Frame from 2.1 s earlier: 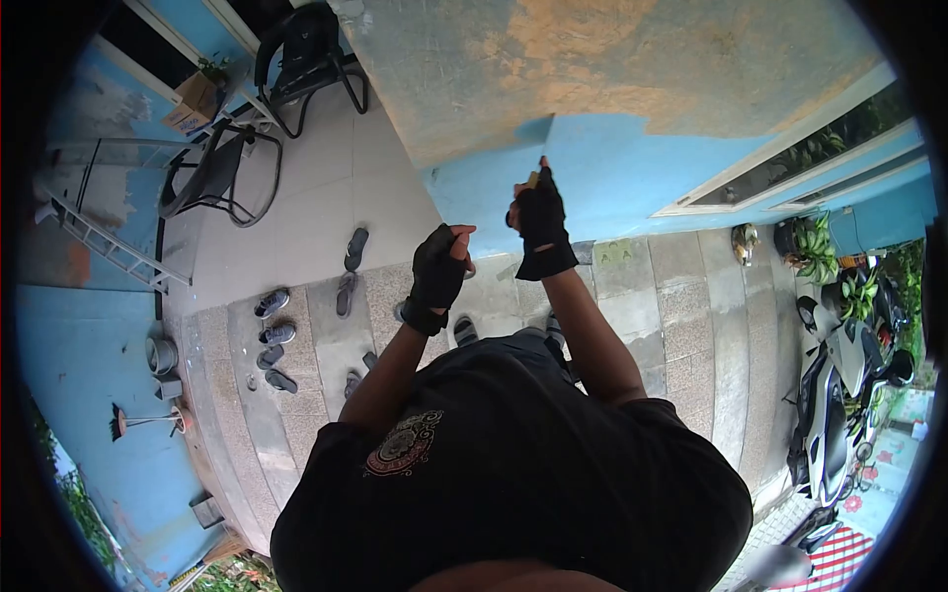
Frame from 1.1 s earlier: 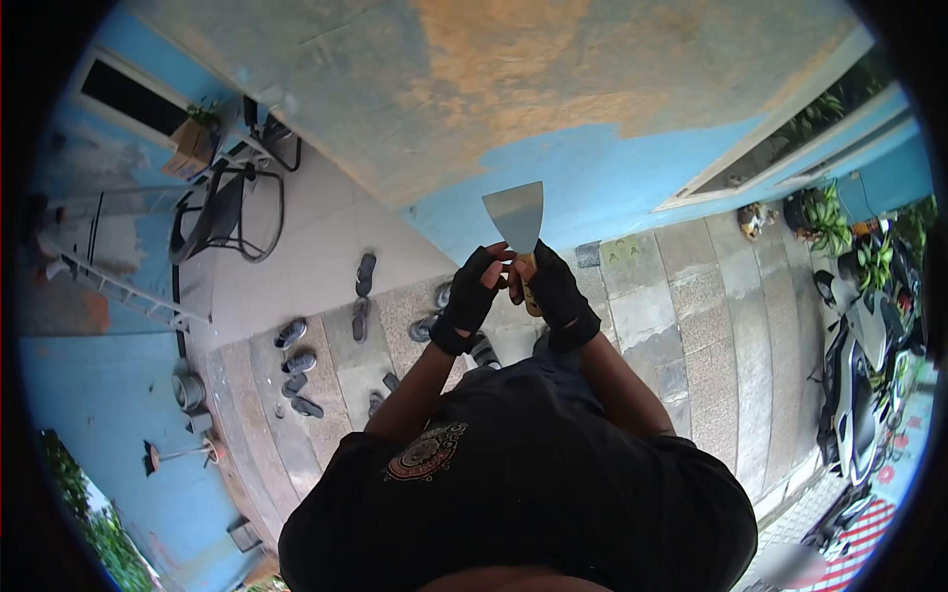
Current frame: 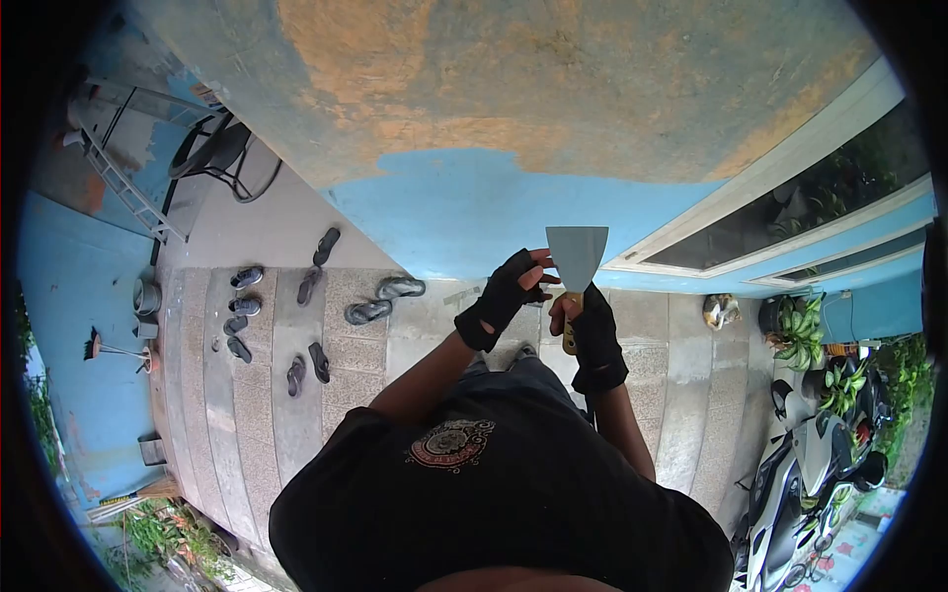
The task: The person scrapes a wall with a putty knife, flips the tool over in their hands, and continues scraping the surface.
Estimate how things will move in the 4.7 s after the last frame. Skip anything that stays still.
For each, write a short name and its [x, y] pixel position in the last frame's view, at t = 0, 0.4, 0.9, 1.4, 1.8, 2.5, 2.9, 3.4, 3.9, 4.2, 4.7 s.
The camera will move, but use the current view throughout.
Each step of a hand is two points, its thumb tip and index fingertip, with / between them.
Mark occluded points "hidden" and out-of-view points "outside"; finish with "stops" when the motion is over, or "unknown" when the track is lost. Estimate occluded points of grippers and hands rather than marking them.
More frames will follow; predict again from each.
putty knife with wooden handle: [575, 281] [531, 269] [589, 236] [561, 186] [550, 188] [555, 186] [561, 187] [554, 187] [551, 186] stops
left hand: [537, 266]/[551, 250] [520, 282]/[531, 256] [562, 221]/[576, 213] [530, 173]/[556, 179] [522, 175]/[550, 186] [521, 174]/[553, 183] [526, 169]/[557, 183] [523, 171]/[551, 184] [523, 170]/[551, 183] [517, 169]/[548, 183] [515, 170]/[547, 182]
right hand: [567, 299]/[560, 283] [533, 292]/[527, 283] [597, 256]/[592, 256] [569, 217]/[574, 216] [562, 218]/[557, 212] [565, 220]/[561, 217] [570, 222]/[568, 215] [567, 217]/[564, 212] stops

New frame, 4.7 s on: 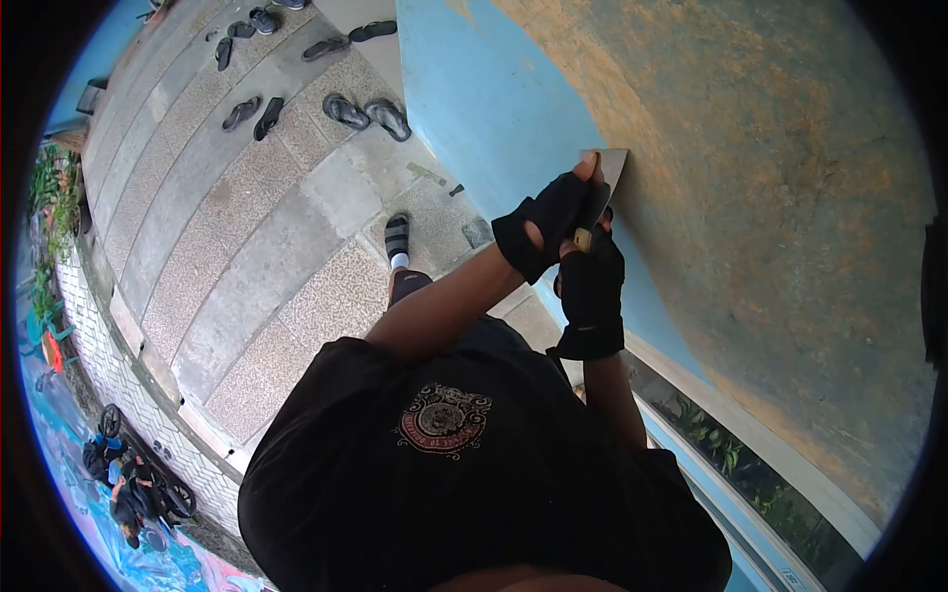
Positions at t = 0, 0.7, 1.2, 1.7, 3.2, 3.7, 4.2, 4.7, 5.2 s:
putty knife with wooden handle: [594, 204] [603, 219] [598, 214] [589, 199] [473, 209] [509, 268] [587, 298] [627, 281] [626, 230]
left hand: [589, 160]/[600, 205] [593, 167]/[599, 211] [587, 163]/[597, 204] [585, 154]/[592, 196] [464, 174]/[464, 194] [513, 229]/[515, 245] [581, 269]/[594, 269] [592, 285]/[605, 244] [626, 274]/[629, 195]
right hand: [567, 255]/[571, 240] [574, 247]/[578, 236] [564, 247]/[571, 238] [559, 236]/[567, 225] [561, 373]/[594, 350] [481, 299]/[478, 279] [579, 329]/[574, 306] [605, 320]/[613, 260] [587, 259]/[599, 223]

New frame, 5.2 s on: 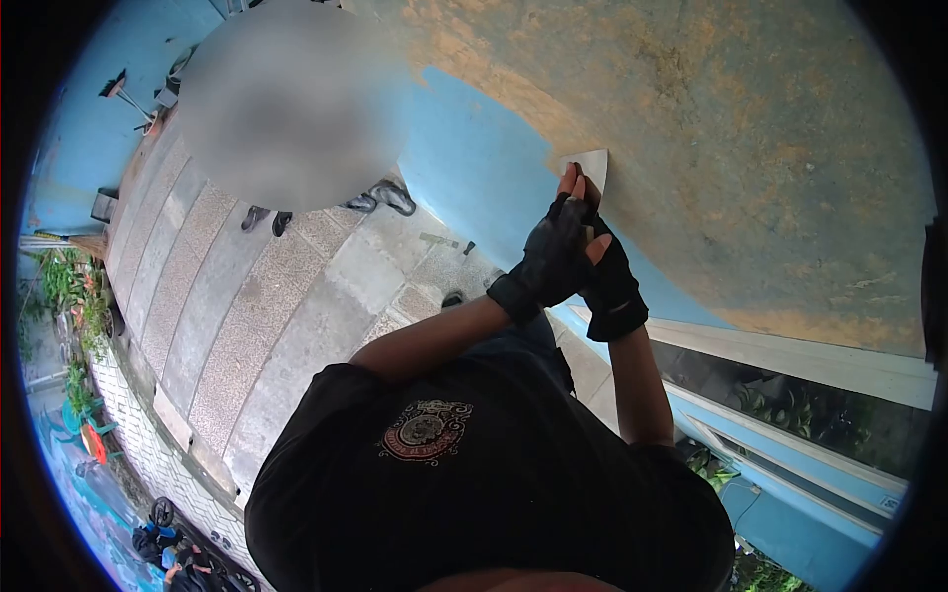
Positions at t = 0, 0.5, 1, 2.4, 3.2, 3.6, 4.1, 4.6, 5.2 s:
putty knife with wooden handle: [587, 203] [578, 191] [580, 189] [575, 182] [572, 179] [571, 176] [571, 175] [568, 172] [566, 168]
left hand: [600, 239]/[577, 173] [577, 231]/[567, 166] [582, 224]/[568, 164] [581, 204]/[579, 168] [581, 197]/[576, 172] [580, 193]/[574, 176] [585, 199]/[576, 187] [578, 191]/[571, 180] [581, 189]/[571, 173]
right hand: [564, 237]/[566, 207] [563, 225]/[566, 193] [575, 215]/[570, 191] [548, 215]/[561, 181] [565, 210]/[558, 200] [559, 214]/[559, 197] [570, 201]/[557, 216] [567, 198]/[553, 220] [577, 191]/[550, 189]

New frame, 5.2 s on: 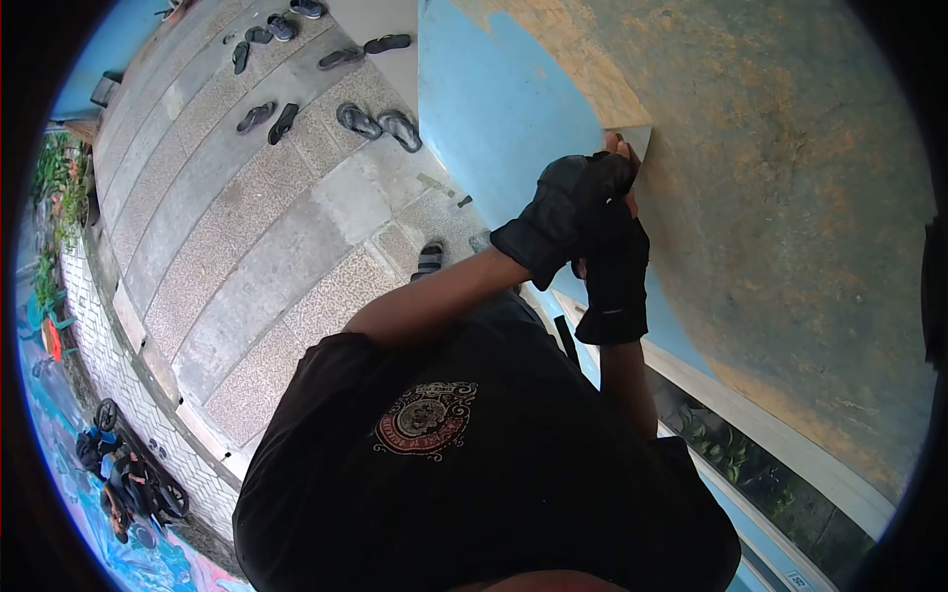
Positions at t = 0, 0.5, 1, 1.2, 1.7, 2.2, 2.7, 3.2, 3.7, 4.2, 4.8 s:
putty knife with wooden handle: [624, 178] [631, 191] [610, 170] [608, 195] [615, 292] [597, 371] [588, 412] [525, 298] [567, 302] [615, 284] [620, 257]
left hand: [634, 207]/[631, 188] [634, 212]/[631, 197] [617, 191]/[613, 175] [611, 214]/[610, 188] [603, 288]/[615, 280] [520, 382]/[531, 379] [499, 380]/[515, 384] [398, 327]/[414, 331] [401, 366]/[427, 373] [564, 548]/[578, 540] [549, 463]/[553, 453]
right hand: [626, 206]/[595, 190] [616, 212]/[592, 214] [601, 192]/[576, 193] [581, 226]/[575, 216] [580, 310]/[595, 290] [562, 382]/[584, 358] [554, 412]/[580, 394] [484, 304]/[509, 285] [528, 304]/[554, 288] [584, 294]/[607, 270] [585, 278]/[605, 245]

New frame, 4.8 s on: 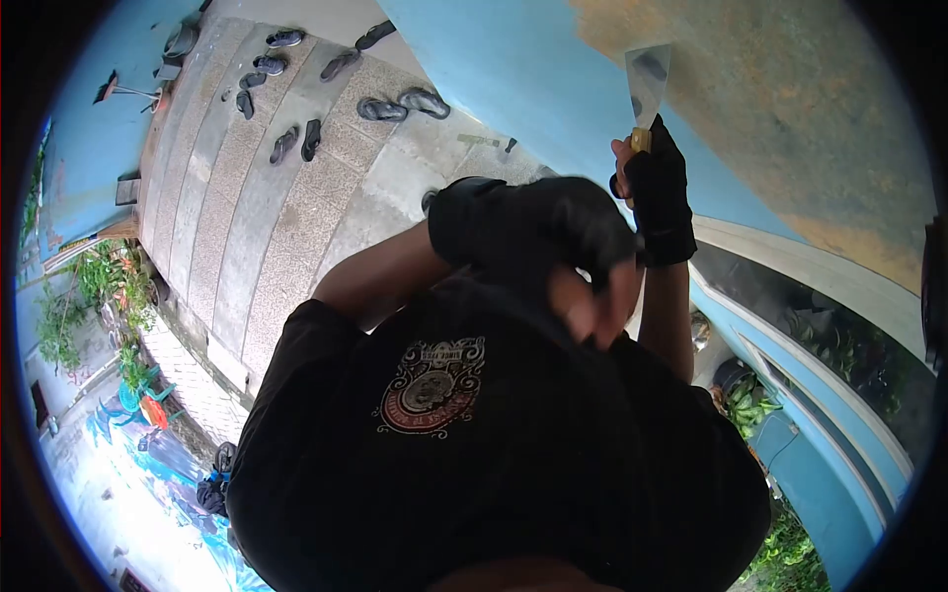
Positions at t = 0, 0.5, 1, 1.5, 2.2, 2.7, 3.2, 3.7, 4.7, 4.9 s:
putty knife with wooden handle: [644, 115] [619, 73] [617, 63] [618, 65] [602, 52] [598, 52] [611, 62] [604, 61] [605, 56] [599, 53]
left hand: [591, 329]/[601, 321] [591, 41]/[632, 72] [592, 29]/[624, 60] [584, 26]/[615, 56] [582, 17]/[609, 48] [578, 18]/[608, 47] [593, 26]/[615, 55] [584, 24]/[610, 53] [582, 17]/[608, 48] [579, 16]/[610, 50]
right hand: [615, 146]/[625, 110] [604, 116]/[602, 103] [599, 110]/[596, 89] [593, 102]/[595, 79] [590, 105]/[588, 83] [587, 96]/[588, 83] [589, 102]/[592, 95] stops

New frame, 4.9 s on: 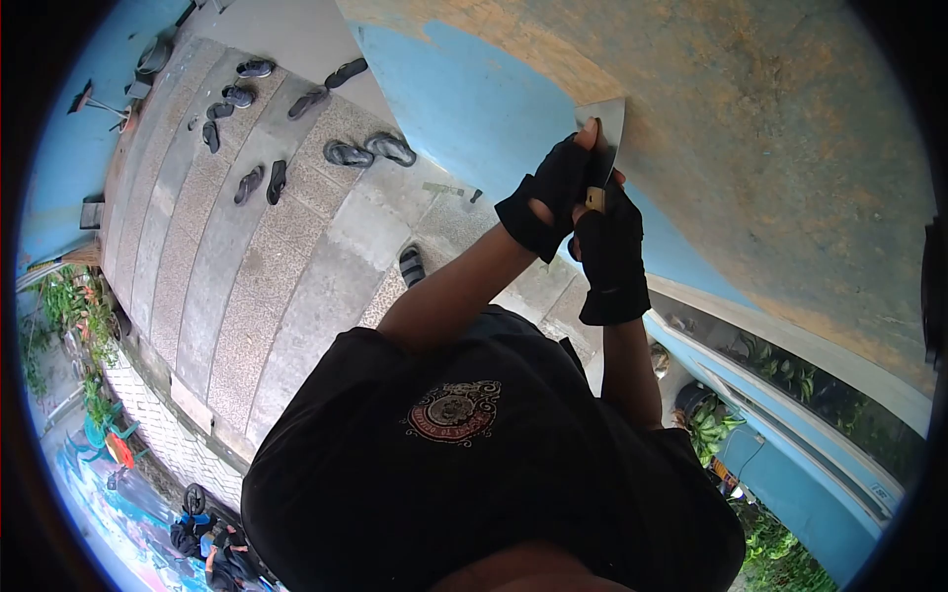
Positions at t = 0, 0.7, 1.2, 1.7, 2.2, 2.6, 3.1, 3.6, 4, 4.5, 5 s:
putty knife with wooden handle: [600, 163] [643, 191] [606, 164] [473, 181] [469, 232] [505, 248] [570, 280] [592, 250] [600, 201] [591, 179] [597, 183]
left hand: [588, 125]/[610, 160] [580, 182]/[583, 199] [483, 190]/[484, 194] [406, 176]/[460, 179] [408, 231]/[470, 257] [446, 238]/[503, 268] [554, 245]/[584, 264] [567, 209]/[598, 247] [587, 160]/[608, 197] [580, 139]/[593, 173] [573, 136]/[594, 173]
right hand: [582, 215]/[583, 194] [622, 229]/[621, 192] [584, 204]/[592, 165] [456, 218]/[468, 181] [438, 263]/[460, 233] [481, 268]/[508, 240] [553, 310]/[559, 292] [579, 285]/[583, 287] [580, 241]/[578, 235] [577, 220]/[578, 204] [576, 218]/[577, 205]

